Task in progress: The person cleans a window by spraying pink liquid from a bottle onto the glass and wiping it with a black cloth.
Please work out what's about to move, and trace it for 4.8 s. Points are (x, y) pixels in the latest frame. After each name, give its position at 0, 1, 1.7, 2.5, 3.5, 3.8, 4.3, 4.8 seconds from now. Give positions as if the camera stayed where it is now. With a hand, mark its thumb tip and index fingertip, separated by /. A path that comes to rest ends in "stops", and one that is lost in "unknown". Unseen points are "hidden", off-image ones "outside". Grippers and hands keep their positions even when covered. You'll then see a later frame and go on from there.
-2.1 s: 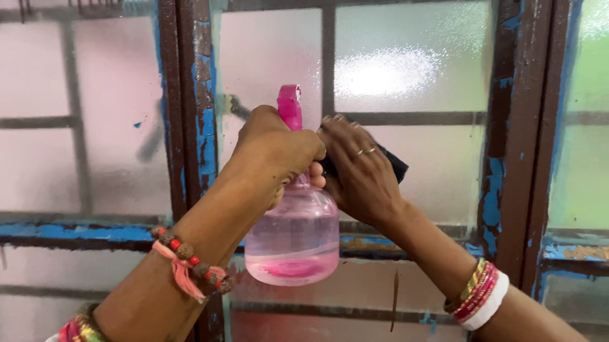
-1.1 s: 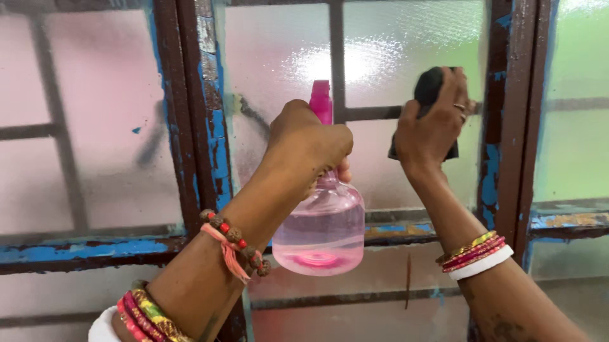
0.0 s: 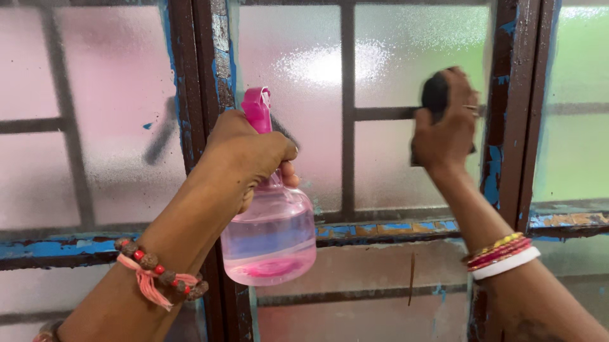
pink spray bottle: (268, 202) (283, 197) (281, 193) (243, 196) (240, 231) (259, 233) (303, 219) (333, 198)
black cloth: (440, 118) (404, 116) (429, 110) (394, 110) (335, 156) (358, 130) (361, 162) (408, 128)
left hand: (288, 151)/(288, 153) (302, 144)/(300, 145) (299, 140)/(294, 133) (265, 143)/(264, 145) (264, 183)/(261, 187) (279, 184)/(278, 186) (319, 168)/(315, 170) (353, 149)/(340, 143)
right hand: (424, 115)/(435, 73) (388, 112)/(406, 71) (419, 103)/(442, 64) (384, 100)/(399, 60) (332, 180)/(303, 144) (355, 154)/(325, 117) (355, 182)/(324, 149) (394, 147)/(378, 113)

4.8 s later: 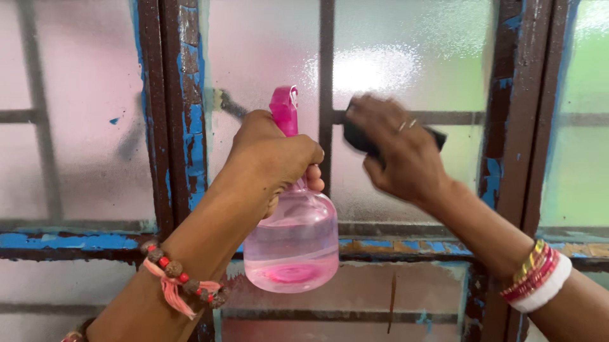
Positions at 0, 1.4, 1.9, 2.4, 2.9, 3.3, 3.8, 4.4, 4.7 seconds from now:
pink spray bottle: (290, 206) (343, 232) (330, 231) (330, 224) (281, 214) (213, 220) (197, 219) (160, 222) (148, 234)
black cloth: (388, 133) (405, 178) (406, 139) (439, 110) (380, 148) (384, 132) (397, 134) (257, 163) (267, 184)
left hand: (314, 153)/(304, 146) (365, 181)/(361, 184) (358, 176)/(352, 175) (356, 173)/(349, 171) (308, 164)/(300, 163) (240, 167)/(237, 169) (224, 165)/(222, 166) (191, 170)/(191, 169) (174, 183)/(170, 200)
right hand: (374, 154)/(354, 115) (398, 201)/(371, 161) (388, 153)/(379, 108) (422, 116)/(428, 68) (368, 152)/(372, 102) (370, 130)/(381, 82) (378, 134)/(386, 84) (254, 186)/(219, 146) (267, 211)/(223, 178)

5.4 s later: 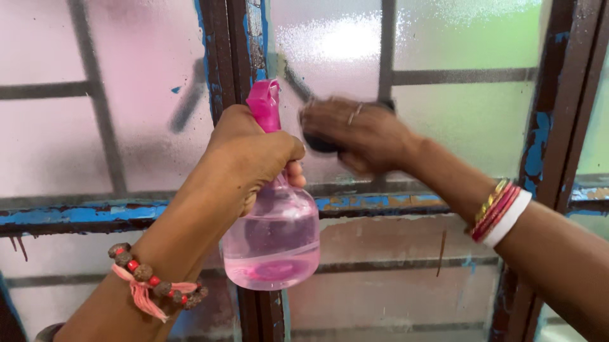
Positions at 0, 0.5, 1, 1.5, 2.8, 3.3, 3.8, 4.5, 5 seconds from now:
pink spray bottle: (270, 201) (286, 195) (298, 198) (291, 218) (333, 206) (352, 194) (392, 190) (347, 198) (322, 217)
black cloth: (344, 127) (351, 164) (370, 112) (398, 78) (459, 77) (483, 69) (469, 125) (416, 155) (388, 146)
left hand: (295, 149)/(289, 152) (305, 149)/(297, 154) (318, 149)/(313, 155) (313, 167)/(305, 177) (358, 159)/(351, 168) (377, 148)/(364, 147) (412, 144)/(405, 144) (372, 149)/(362, 159) (343, 166)/(335, 165)
right hand: (343, 148)/(303, 120) (343, 188)/(312, 157) (358, 132)/(340, 92) (378, 86)/(376, 40) (434, 81)/(443, 32) (454, 88)/(455, 41) (451, 146)/(444, 104) (404, 174)/(380, 140) (380, 167)/(356, 129)

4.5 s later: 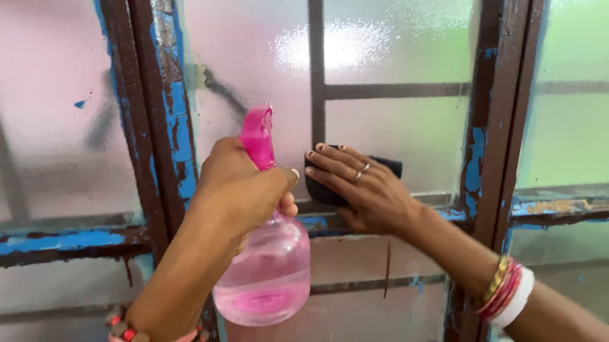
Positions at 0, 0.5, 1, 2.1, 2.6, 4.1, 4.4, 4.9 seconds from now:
pink spray bottle: (264, 229) (235, 251) (240, 265) (252, 149) (240, 150) (228, 153) stops
black cloth: (350, 177) (322, 167) (345, 153) (385, 78) (384, 85) (360, 96) (341, 152) (353, 131)
left hand: (291, 174)/(282, 184) (259, 193)/(252, 191) (258, 204)/(253, 211) (257, 102)/(247, 103) (243, 106)/(237, 106) (234, 108)/(231, 110) (237, 118)/(234, 117) (232, 119)/(224, 115)
right hand: (342, 195)/(311, 162) (317, 188)/(286, 149) (331, 177)/(314, 130) (367, 80)/(375, 24) (370, 86)/(385, 30) (350, 103)/(338, 53) (338, 179)/(299, 148) (342, 152)/(313, 113)

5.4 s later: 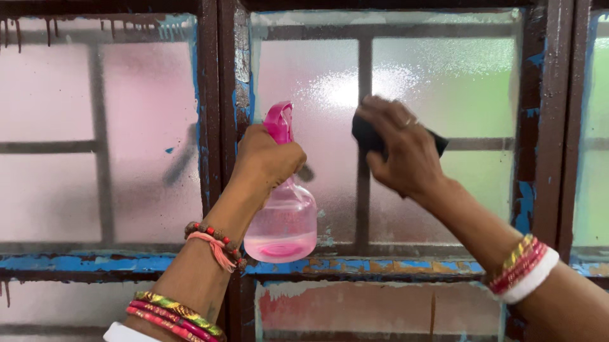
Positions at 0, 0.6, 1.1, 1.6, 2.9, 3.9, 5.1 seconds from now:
pink spray bottle: (281, 194) (282, 194) (282, 193) (279, 192) (329, 200) stops
black cloth: (394, 141) (396, 130) (387, 160) (373, 200) (489, 161) (454, 137) (425, 156)
left hand: (292, 162)/(287, 159) (292, 162)/(287, 159) (292, 160)/(286, 157) (290, 160)/(284, 157) (334, 160)/(330, 160) (335, 161)/(332, 161) (337, 165)/(329, 166)
right hand: (380, 150)/(367, 111) (379, 138)/(364, 101) (379, 181)/(344, 158) (375, 225)/(334, 199) (476, 159)/(508, 118) (433, 148)/(422, 103) (415, 171)/(387, 141)

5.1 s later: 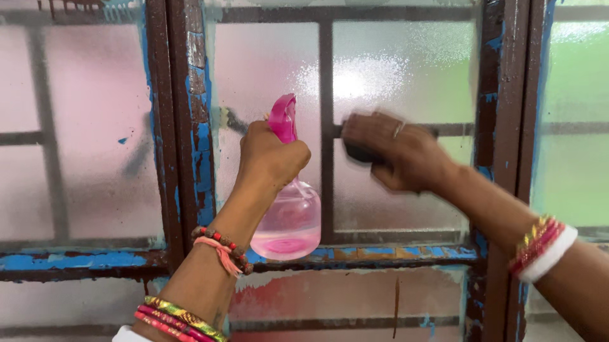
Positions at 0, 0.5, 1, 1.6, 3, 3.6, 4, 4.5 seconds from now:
black cloth: (384, 143) (366, 195) (367, 167) (390, 134) (399, 113) (391, 161) (390, 125) (418, 115)
right hand: (375, 159)/(346, 129) (368, 214)/(325, 188) (360, 188)/(328, 153) (375, 152)/(357, 113) (381, 119)/(377, 73) (380, 182)/(353, 146) (377, 140)/(362, 105) (398, 120)/(394, 77)

